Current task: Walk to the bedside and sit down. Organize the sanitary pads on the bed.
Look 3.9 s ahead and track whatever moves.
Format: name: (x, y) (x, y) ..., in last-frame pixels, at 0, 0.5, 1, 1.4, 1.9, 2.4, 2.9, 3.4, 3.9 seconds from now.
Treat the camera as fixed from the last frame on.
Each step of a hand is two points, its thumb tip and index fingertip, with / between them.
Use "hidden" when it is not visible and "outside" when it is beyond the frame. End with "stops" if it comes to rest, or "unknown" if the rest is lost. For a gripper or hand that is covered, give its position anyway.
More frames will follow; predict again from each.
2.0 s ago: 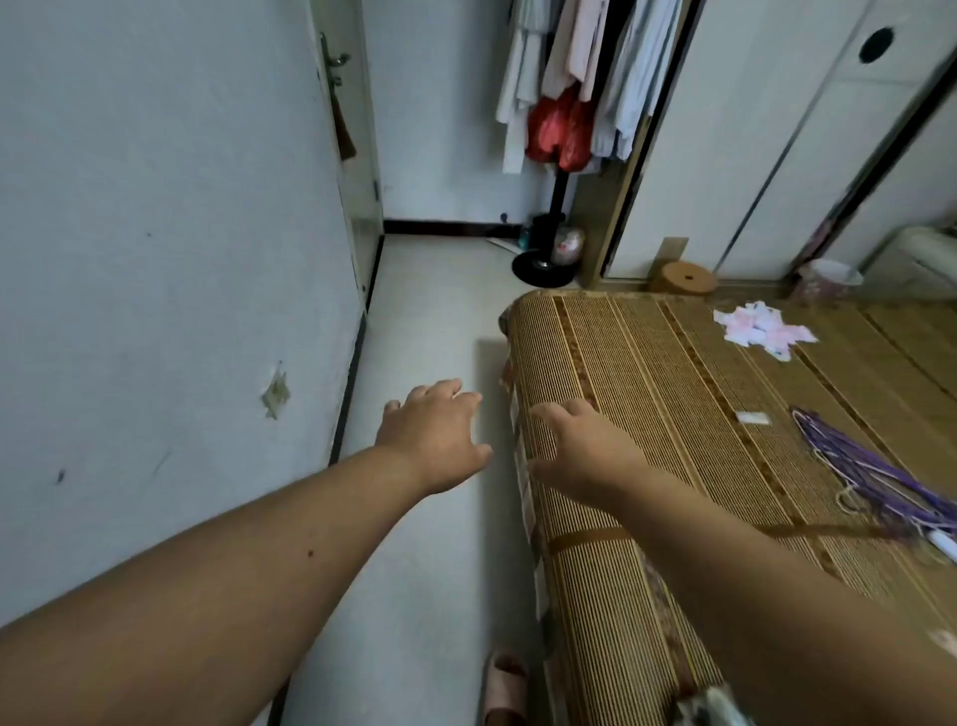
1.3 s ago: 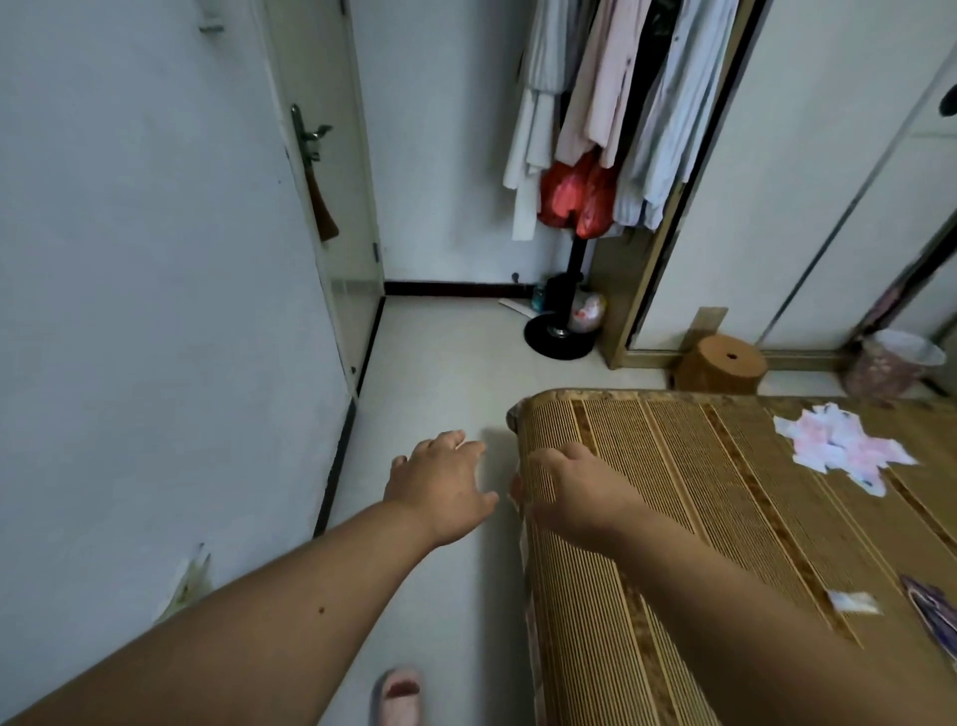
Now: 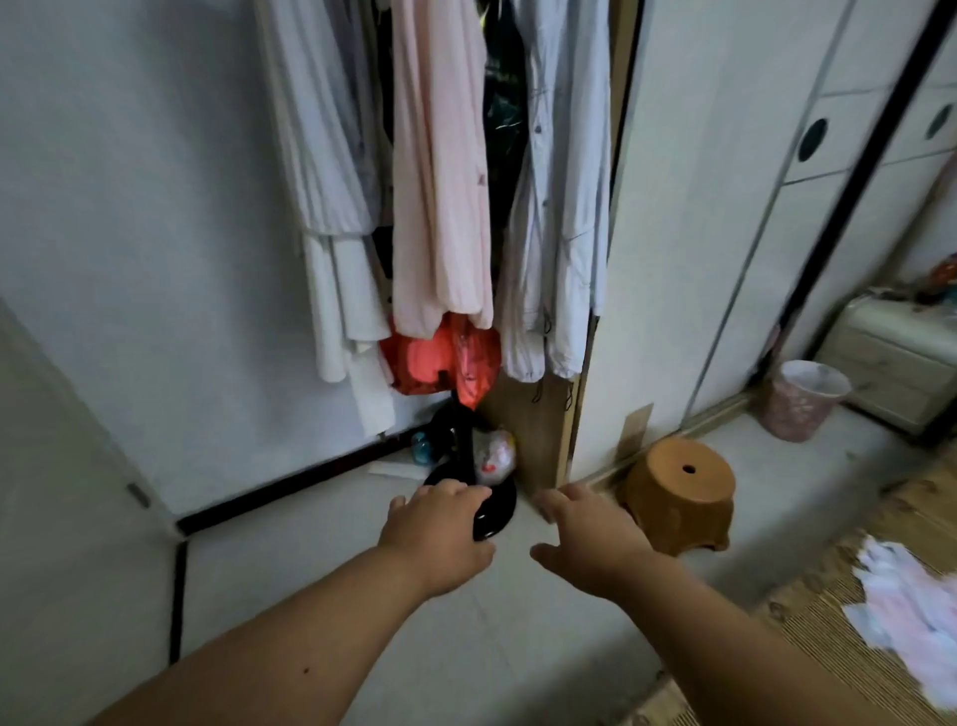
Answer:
left hand: (496, 533)/(489, 476) (540, 458)/(552, 438) (741, 416)/(747, 414) outside outside outside outside outside outside
right hand: (527, 544)/(529, 490) (568, 477)/(586, 457) (767, 438)/(786, 431) outside outside outside outside outside outside

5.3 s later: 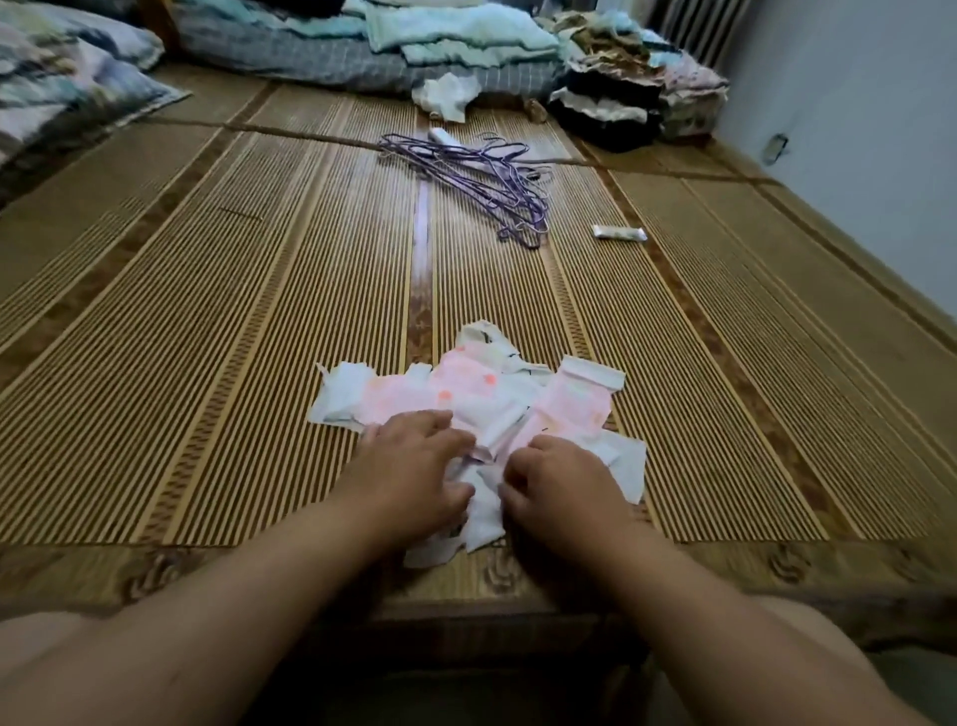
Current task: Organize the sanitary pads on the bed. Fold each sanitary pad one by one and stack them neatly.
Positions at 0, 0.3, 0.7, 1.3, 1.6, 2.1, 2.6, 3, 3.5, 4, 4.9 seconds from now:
pink and white pad: (559, 416) (539, 434) (538, 344) (478, 367) (463, 352) (498, 449) (486, 446) (500, 442) stops
left hand: (479, 481)/(479, 426) (501, 453)/(502, 388) (536, 436)/(526, 334) (405, 403)/(400, 415) (328, 368)/(326, 383) (377, 428)/(380, 425) (387, 418)/(396, 403) (488, 410)/(498, 387) (442, 404)/(440, 389) (434, 424)/(414, 405) (434, 452)/(416, 427)
right hand: (486, 478)/(503, 484) (527, 409)/(531, 426) (582, 197)/(588, 214) (655, 217)/(642, 229) (667, 275)/(657, 279) (626, 395)/(624, 404) (513, 405)/(508, 448) (552, 404)/(544, 418) (564, 413)/(545, 408) (559, 425)/(568, 405) (560, 420)/(563, 423)

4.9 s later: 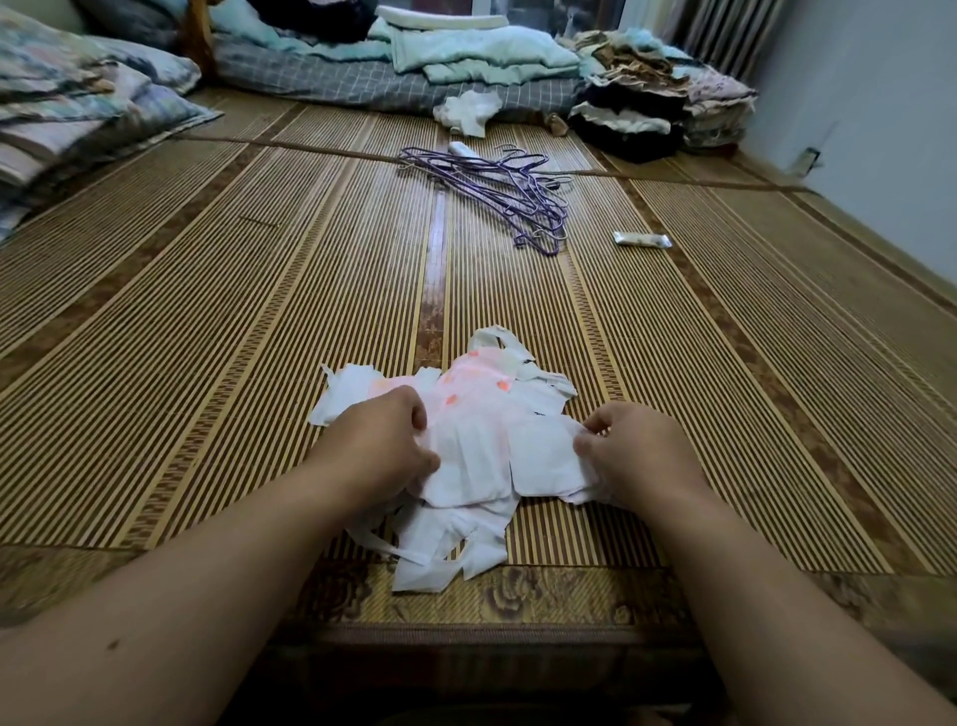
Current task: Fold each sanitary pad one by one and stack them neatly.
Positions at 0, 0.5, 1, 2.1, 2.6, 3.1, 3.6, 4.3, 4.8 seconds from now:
pink and white pad: (508, 457) (476, 449) (477, 461) (211, 363) stops
pink and white pad: (411, 386) (411, 386) (411, 386) (436, 417) (457, 392) (503, 388) (577, 369) (490, 436) (492, 440)
left hand: (438, 458)/(420, 431) (458, 430)/(463, 416) (444, 457)/(477, 422) (380, 385)/(392, 342) (496, 451)/(475, 363) (501, 369)/(552, 303) (452, 435)/(447, 441) (351, 399)/(348, 406) (357, 405)/(354, 412)
right hand: (575, 427)/(578, 432) (503, 408)/(512, 427) (498, 456)/(485, 410) (497, 440)/(507, 404) (523, 365)/(524, 373) (553, 312)/(536, 308) (735, 244)/(699, 250) (618, 411)/(620, 419) (615, 397)/(613, 385)

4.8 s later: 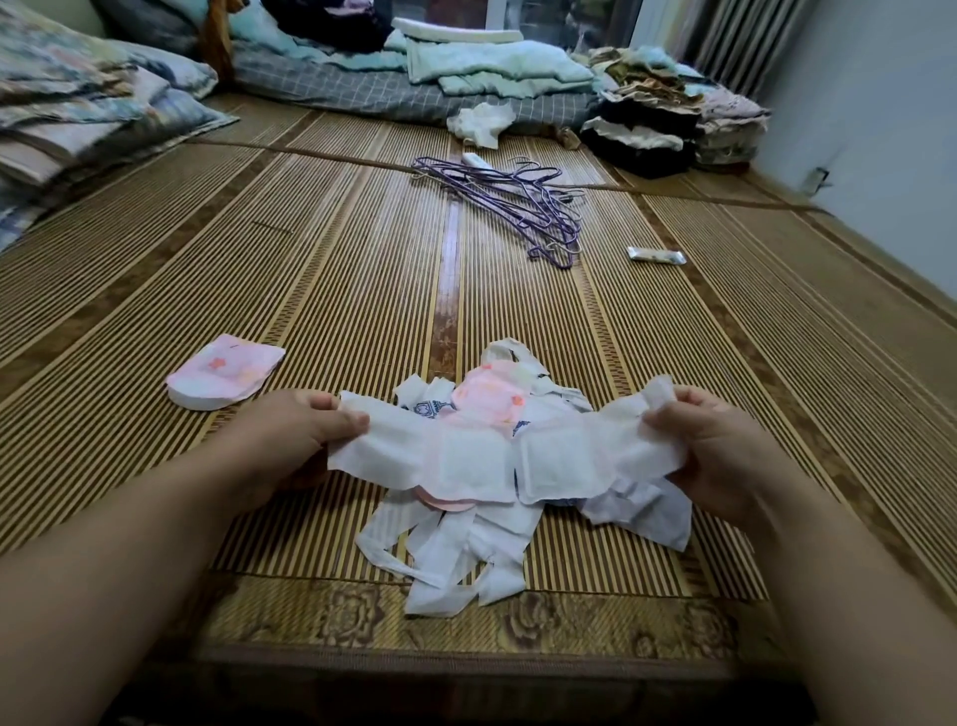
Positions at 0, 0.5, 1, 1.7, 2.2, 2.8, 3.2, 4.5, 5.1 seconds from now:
pink and white pad: (514, 461) (513, 465) (506, 467) (516, 468) (516, 467) (514, 461) (511, 466) (507, 468) (485, 438)
left hand: (372, 418)/(368, 425) (386, 407)/(383, 423) (452, 413)/(454, 432) (450, 467)/(410, 466) (440, 443)/(424, 431) (435, 446)/(424, 442) (433, 449)/(421, 444) (435, 446)/(424, 444) (505, 403)/(510, 406)
right hand: (637, 418)/(633, 406) (645, 422)/(631, 423) (560, 430)/(539, 445) (562, 470)/(587, 456) (604, 436)/(602, 452) (578, 374)/(558, 400) (578, 435)/(573, 421) (575, 451)/(585, 452) (509, 387)/(508, 402)

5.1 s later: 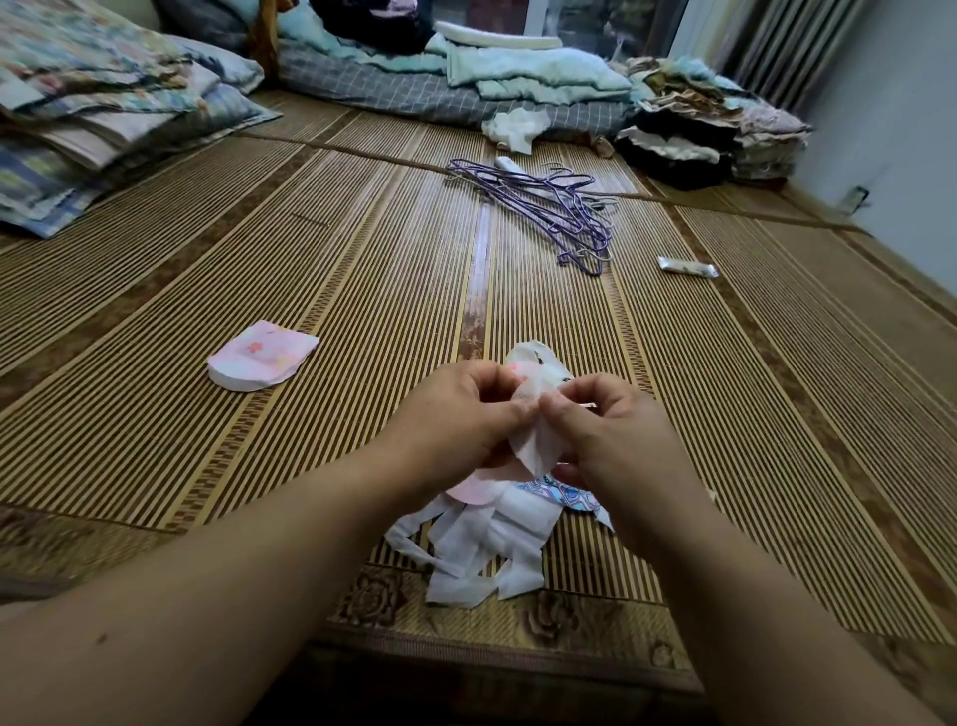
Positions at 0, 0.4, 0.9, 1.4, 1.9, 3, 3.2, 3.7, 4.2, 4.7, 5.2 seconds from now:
pink and white pad: (534, 427) (516, 427) (377, 335) (258, 342) stops
pink and white pad: (481, 482) (481, 482) (481, 482) (481, 482) (481, 482) (516, 412) (511, 412) (590, 509) (545, 450) (469, 452) (488, 446)
left hand: (536, 401)/(540, 405) (514, 411)/(536, 366) (384, 355)/(394, 321) (235, 340)/(197, 300) (329, 332)/(307, 295) (487, 386)/(499, 415) (460, 353)/(501, 351) (545, 472)/(582, 383) (418, 411)/(418, 414) (349, 417)/(351, 417) (341, 388)/(353, 393)
right hand: (541, 386)/(539, 400) (547, 415)/(528, 392) (550, 401)/(553, 376) (554, 418)/(551, 402) (558, 418)/(555, 406) (513, 452)/(546, 358) (534, 430)/(535, 424) (546, 452)/(539, 445) (592, 437)/(579, 439) (629, 450)/(624, 451) (650, 413)/(652, 402)

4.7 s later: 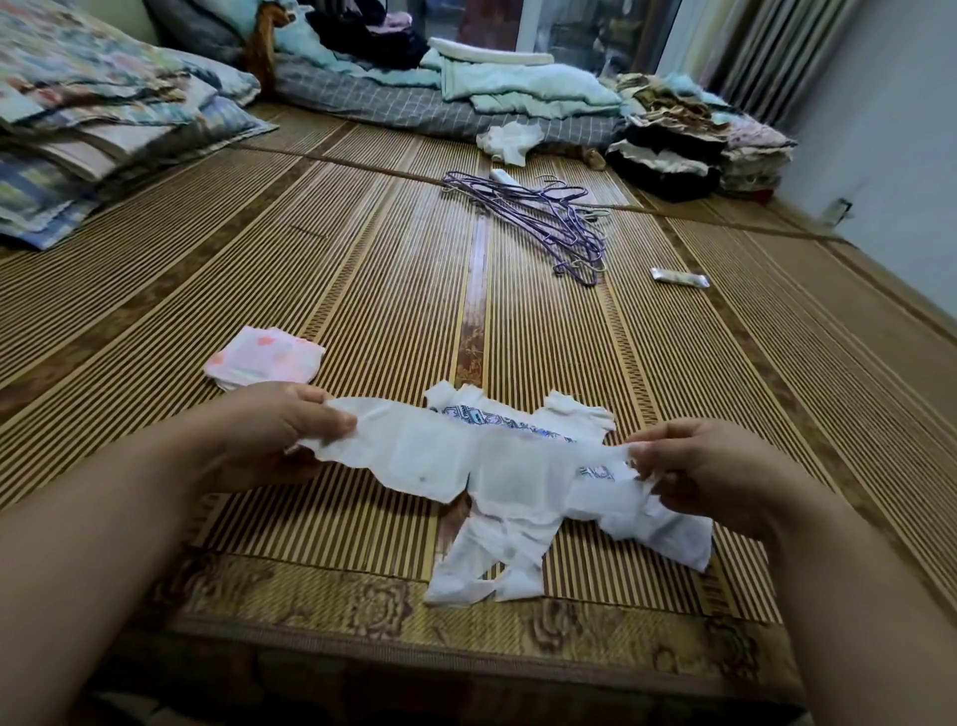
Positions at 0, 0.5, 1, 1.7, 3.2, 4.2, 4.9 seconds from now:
pink and white pad: (473, 461) (491, 455) (482, 457) (491, 457) (499, 430) (262, 355) (281, 353)
left hand: (354, 428)/(354, 428) (345, 400)/(357, 404) (401, 383)/(410, 373) (478, 393)/(492, 390) (485, 401)/(495, 417) (235, 323)/(237, 319) (258, 349)/(237, 296)
right hand: (628, 458)/(623, 459) (649, 422)/(650, 411) (527, 445)/(521, 410) (575, 415)/(572, 397) (505, 437)/(502, 400) (527, 438)/(525, 420) (573, 454)/(570, 437)

